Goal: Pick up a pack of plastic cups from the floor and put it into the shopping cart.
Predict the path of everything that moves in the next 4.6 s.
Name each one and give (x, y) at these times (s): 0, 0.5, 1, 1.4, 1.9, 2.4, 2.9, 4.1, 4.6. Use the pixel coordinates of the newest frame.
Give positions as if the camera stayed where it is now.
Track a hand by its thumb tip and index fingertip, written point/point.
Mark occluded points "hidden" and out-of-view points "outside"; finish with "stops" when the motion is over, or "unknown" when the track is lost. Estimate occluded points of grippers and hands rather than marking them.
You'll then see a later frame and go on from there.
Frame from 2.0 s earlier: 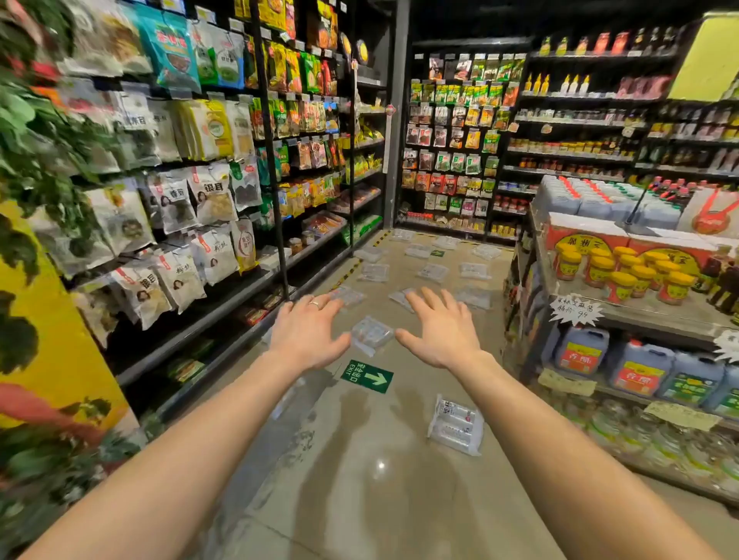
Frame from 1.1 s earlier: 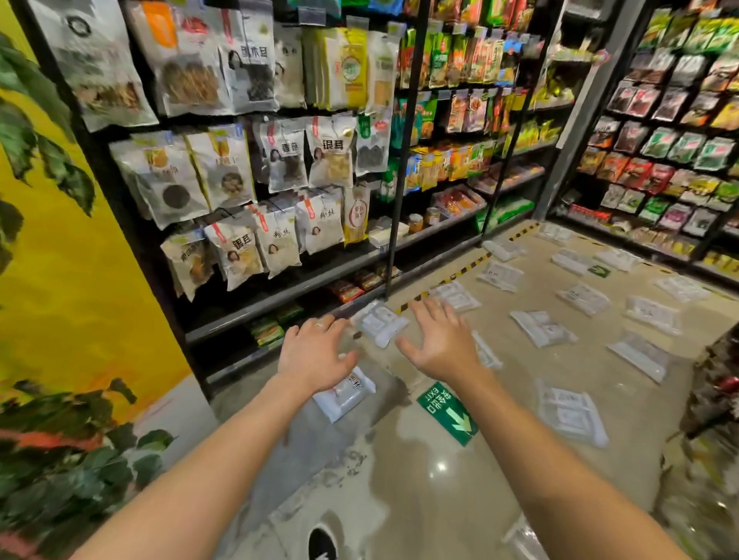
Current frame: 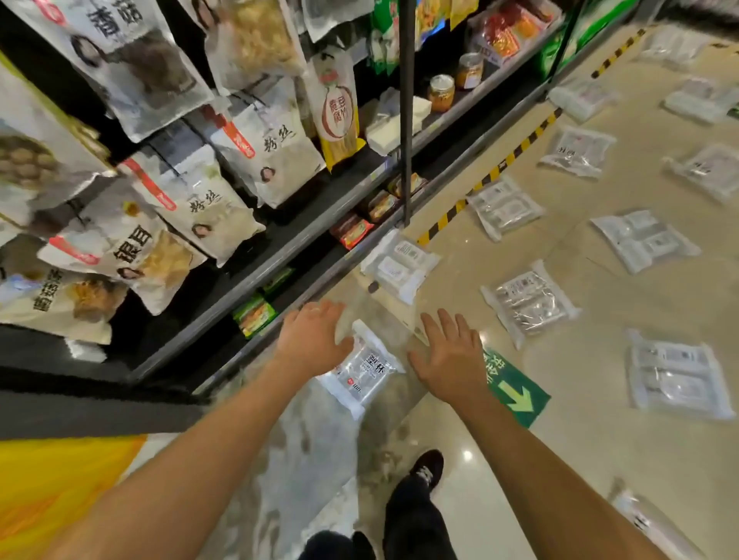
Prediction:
clear pack of plastic cups: (360, 369) (360, 369) (360, 369) (361, 371) (365, 363) (401, 299) (456, 140) hidden hidden
left hand: (352, 332)/(344, 296) (356, 320)/(352, 298) (337, 344)/(338, 332) (345, 347)/(343, 332) (348, 343)/(344, 327) (373, 279)/(366, 260) (400, 116)/(385, 76) unknown
right hand: (410, 349)/(423, 324) (393, 346)/(409, 328) (368, 376)/(388, 367) (370, 375)/(390, 371) (375, 368)/(393, 362) (414, 307)/(436, 300) (490, 154)/(540, 133) unknown

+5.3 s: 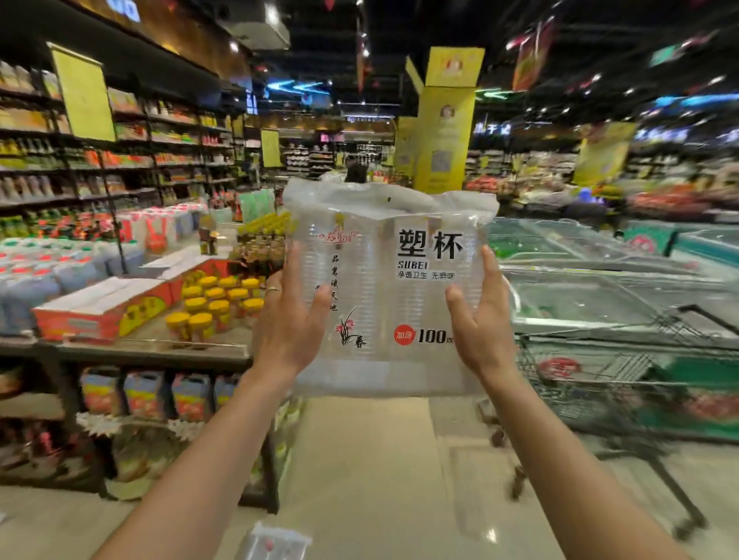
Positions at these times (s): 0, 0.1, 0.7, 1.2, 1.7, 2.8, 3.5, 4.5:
clear pack of plastic cups: (388, 289) (440, 286) (638, 271) (703, 277) (662, 247) (632, 290) (581, 357) (566, 363)
left hand: (323, 283)/(293, 238) (378, 279)/(351, 234) (579, 257)/(556, 221) (649, 263)/(631, 233) (625, 239)/(616, 218) (608, 285)/(598, 272) (563, 354)/(553, 338) (551, 350)/(539, 345)
right hand: (452, 283)/(486, 245) (505, 284)/(541, 246) (707, 273)/outside outside (710, 247)/outside (656, 292)/(667, 282) (594, 359)/(599, 354) (572, 355)/(573, 350)

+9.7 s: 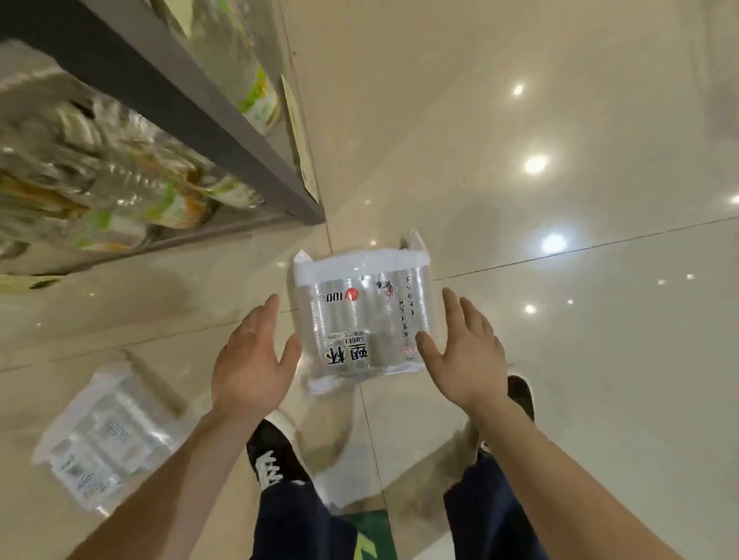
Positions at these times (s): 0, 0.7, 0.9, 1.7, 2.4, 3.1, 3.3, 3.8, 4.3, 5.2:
clear pack of plastic cups: (363, 316) (381, 318) (436, 290) hidden hidden hidden hidden hidden hidden hidden
left hand: (293, 333)/(270, 295) (340, 302)/(315, 278) (374, 266)/(351, 228) unknown
right hand: (421, 329)/(449, 287) (423, 311)/(455, 278) (496, 288)/(547, 248) unknown

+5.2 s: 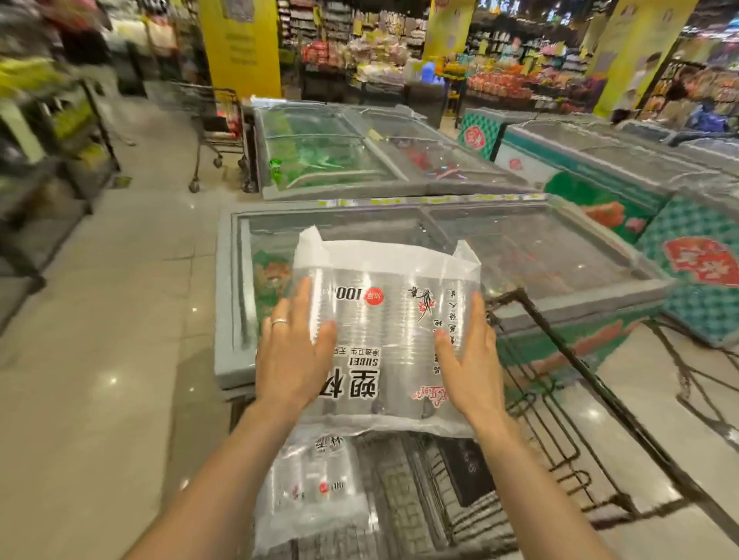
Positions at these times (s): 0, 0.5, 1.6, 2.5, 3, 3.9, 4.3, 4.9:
clear pack of plastic cups: (387, 335) (339, 407) (311, 470) (277, 485) hidden hidden hidden hidden
left hand: (325, 318)/(301, 277) (302, 398)/(283, 378) (280, 455)/(266, 440) (86, 333)/(36, 288) unknown
right hand: (440, 327)/(479, 287) (371, 391)/(387, 359) (337, 441)/(349, 416) (170, 301)/(183, 250) unknown

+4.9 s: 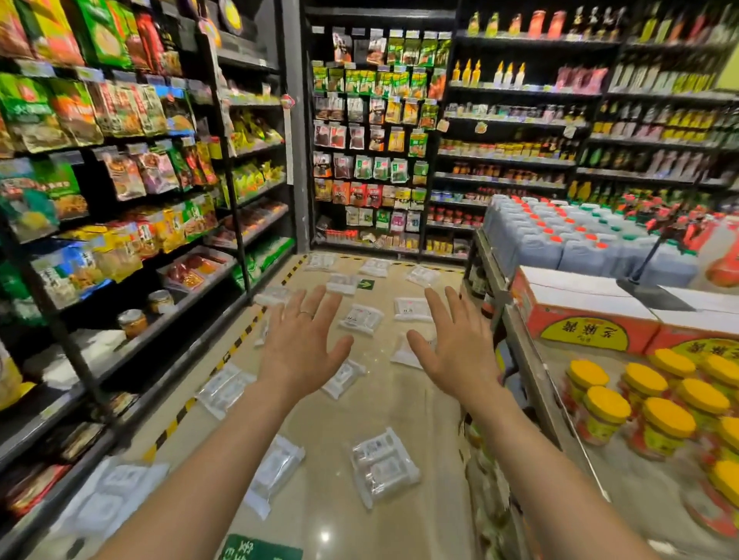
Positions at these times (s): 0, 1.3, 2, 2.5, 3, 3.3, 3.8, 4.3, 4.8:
clear pack of plastic cups: (385, 466) (385, 466) (385, 466) (384, 460) (409, 339) (411, 229) (424, 123) (490, 119) (555, 155)
left hand: (349, 333)/(334, 291) (413, 321)/(414, 315) (384, 416)/(387, 408) (380, 436)/(383, 425) (395, 327)/(391, 316) (397, 223)/(392, 208) (415, 114)/(410, 94) (484, 107)/(485, 81) (539, 131)/(558, 92)
right hand: (412, 327)/(431, 287) (437, 340)/(454, 336) (395, 451)/(412, 453) (393, 461)/(410, 464) (423, 342)/(439, 337) (431, 231)/(448, 222) (459, 120)/(480, 97) (527, 110)/(559, 79) (597, 144)/(656, 100)

